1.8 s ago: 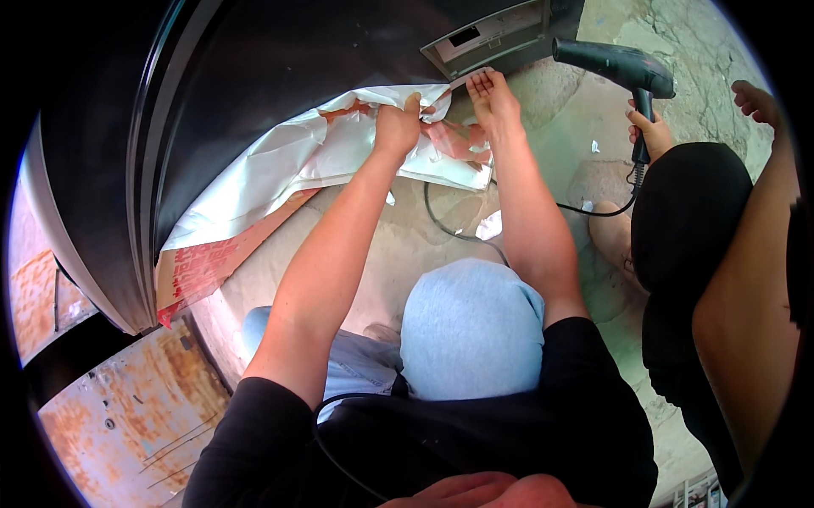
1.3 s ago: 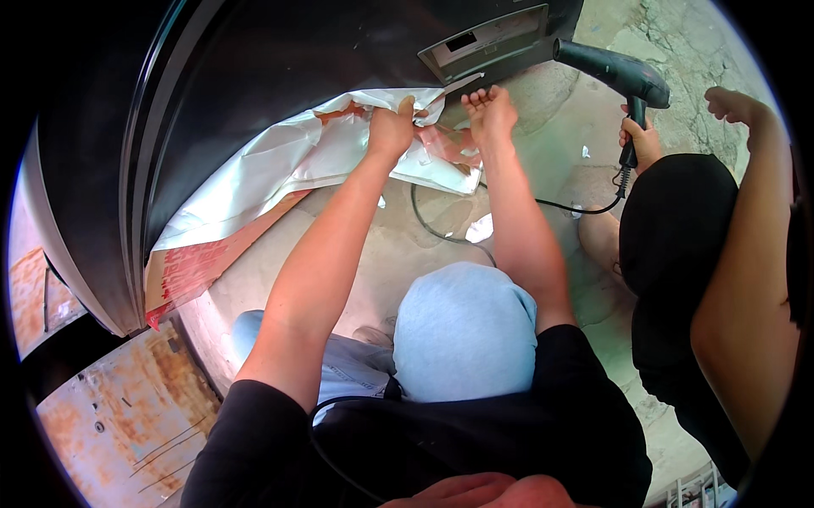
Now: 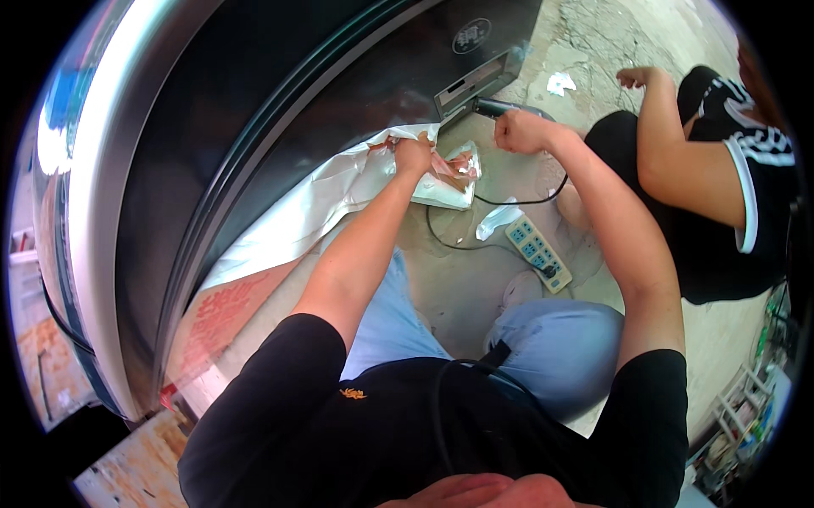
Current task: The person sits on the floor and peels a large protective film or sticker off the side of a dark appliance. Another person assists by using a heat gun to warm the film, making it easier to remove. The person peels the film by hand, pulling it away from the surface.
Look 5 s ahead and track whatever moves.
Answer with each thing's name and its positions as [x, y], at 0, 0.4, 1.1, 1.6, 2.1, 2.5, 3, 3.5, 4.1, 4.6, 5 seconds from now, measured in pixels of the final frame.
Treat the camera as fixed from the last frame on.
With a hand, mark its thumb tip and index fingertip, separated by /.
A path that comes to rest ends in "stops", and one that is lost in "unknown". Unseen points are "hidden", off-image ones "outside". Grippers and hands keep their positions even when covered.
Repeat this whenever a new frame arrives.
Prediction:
right hand: [500, 143]/[500, 146] [474, 131]/[475, 136] [459, 116]/[461, 117] [454, 115]/[459, 114] [470, 138]/[462, 137] [475, 141]/[453, 145] [462, 153]/[463, 152] [475, 123]/[472, 135] [489, 118]/[481, 123] stops

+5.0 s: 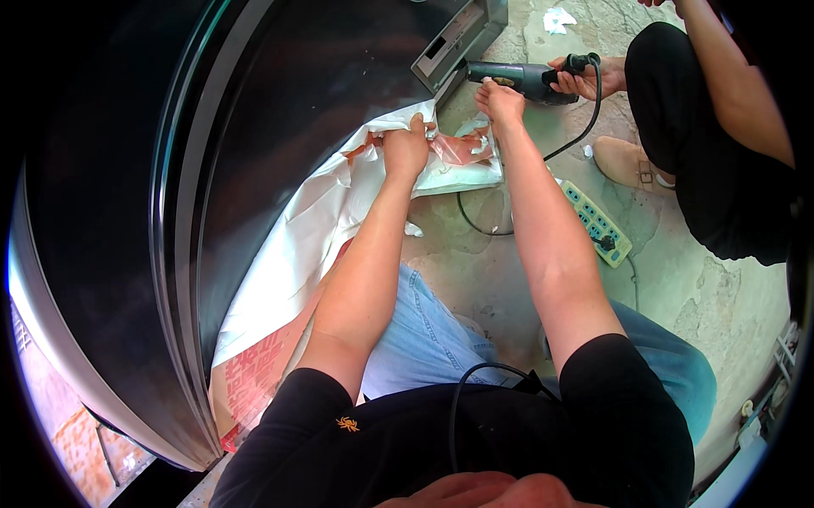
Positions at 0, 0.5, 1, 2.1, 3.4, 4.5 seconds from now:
right hand: [484, 79]/[480, 86] [471, 86]/[470, 85] [464, 82]/[462, 82] [459, 77]/[457, 74] [460, 77]/[459, 73] [457, 87]/[459, 86]

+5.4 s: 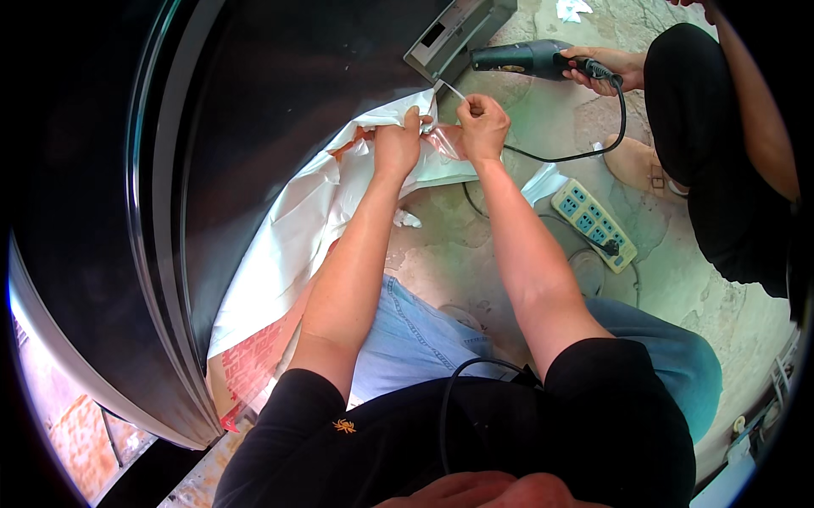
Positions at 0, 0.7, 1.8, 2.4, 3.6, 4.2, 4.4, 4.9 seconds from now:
left hand: [416, 108]/[424, 118] [416, 111]/[423, 122] [416, 120]/[421, 132] [412, 121]/[417, 134] [410, 123]/[415, 140] [407, 127]/[408, 141] [402, 127]/[405, 143] [401, 127]/[403, 154]
right hand: [464, 104]/[467, 103] [465, 126]/[467, 125] [458, 134]/[465, 133] [456, 113]/[459, 123] [425, 102]/[411, 114] [437, 112]/[427, 121] [434, 114]/[426, 123] [435, 121]/[427, 131]

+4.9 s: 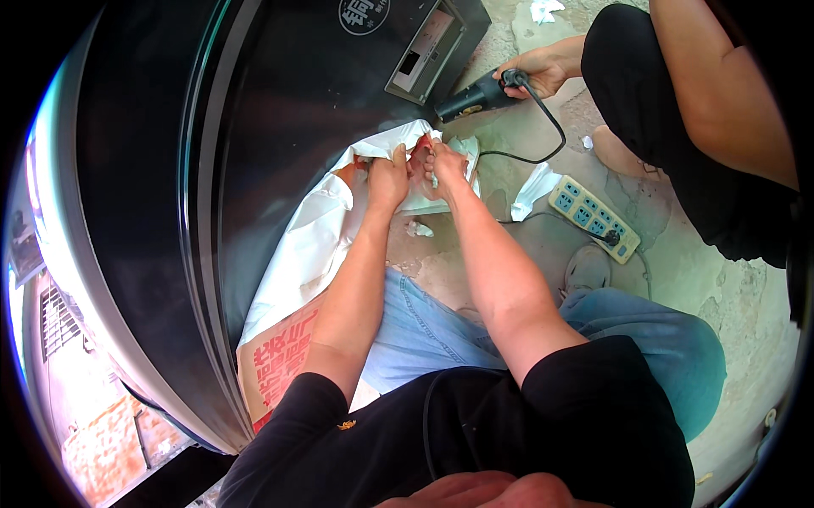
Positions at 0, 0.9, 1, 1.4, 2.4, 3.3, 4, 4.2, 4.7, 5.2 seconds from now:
large red printed sticker film with white backing: [315, 234] [313, 234] [314, 235] [313, 235] [312, 235] [325, 249] [322, 257] [317, 258] [319, 244] [316, 247]
left hand: [400, 147]/[406, 171] [400, 151]/[399, 179] [400, 151]/[400, 180] [398, 154]/[396, 182] [401, 158]/[397, 184] [409, 155]/[410, 173] [383, 230]/[378, 230] [386, 204]/[373, 194] [382, 158]/[374, 161] [382, 161]/[371, 160]
right hand: [433, 138]/[426, 148] [435, 144]/[430, 156] [435, 145]/[430, 157] [435, 148]/[429, 159] [437, 152]/[433, 165] [424, 141]/[418, 148] [422, 137]/[425, 137] [412, 146]/[419, 152] [418, 145]/[426, 151] [420, 144]/[421, 153]

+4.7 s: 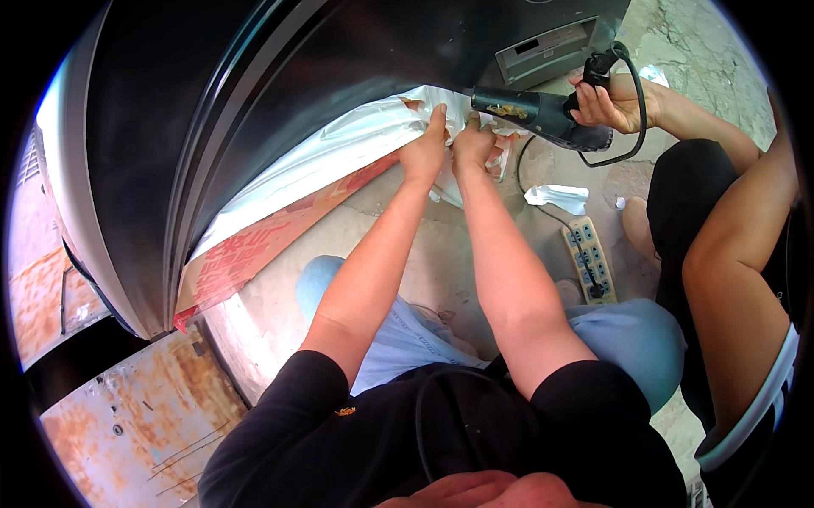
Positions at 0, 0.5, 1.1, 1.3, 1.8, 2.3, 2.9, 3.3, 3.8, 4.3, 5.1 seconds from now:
left hand: [445, 110]/[434, 107] [446, 113]/[432, 105] [444, 116]/[430, 108] [442, 115]/[424, 105] [443, 117]/[425, 106] [447, 130]/[429, 117] outside [202, 500]/[237, 484] [446, 196]/[429, 183] [432, 134]/[419, 134] [444, 118]/[431, 140]
right hand: [471, 114]/[472, 122] [475, 114]/[468, 122] [474, 115]/[466, 121] [473, 115]/[467, 119] [473, 117]/[467, 119] [477, 118]/[461, 124] [476, 121]/[464, 125] [476, 121]/[464, 124] [476, 123]/[462, 124] [472, 124]/[460, 131] [467, 126]/[452, 134]

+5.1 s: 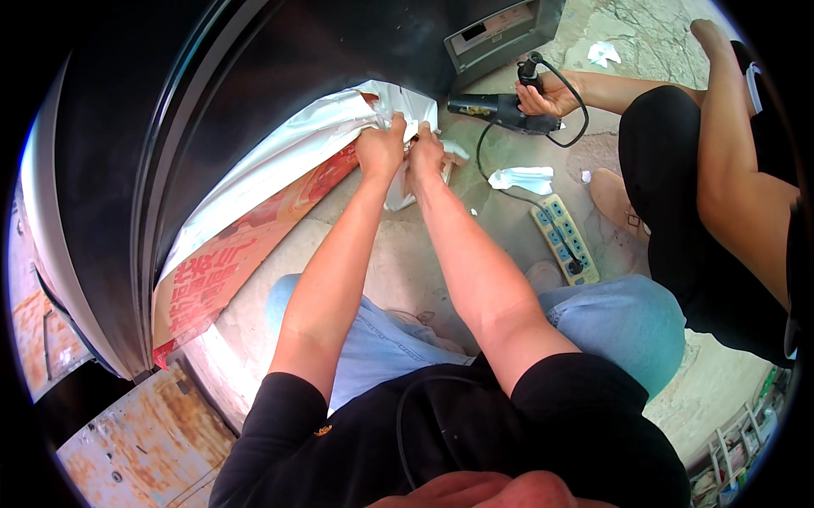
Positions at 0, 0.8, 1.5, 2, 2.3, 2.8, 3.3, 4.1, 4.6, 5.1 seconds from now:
large red printed sticker film with white backing: [285, 163] [284, 165] [284, 158] [288, 145] [290, 141] [287, 141] [282, 150] [281, 159] stops
left hand: [401, 113]/[390, 138] [402, 121]/[392, 145] [408, 116]/[398, 133] [414, 110]/[415, 118] [410, 111]/[405, 119] [402, 109]/[399, 124] [400, 111]/[389, 104] [410, 123]/[396, 104] [406, 119]/[399, 113] [407, 124]/[390, 100]
right hand: [425, 121]/[410, 130] [421, 126]/[406, 130] [420, 124]/[403, 136] [418, 125]/[406, 136] [416, 127]/[403, 135] [411, 128]/[400, 135] [428, 128]/[434, 128] [414, 105]/[414, 103] [451, 105]/[447, 111] [417, 101]/[419, 93]

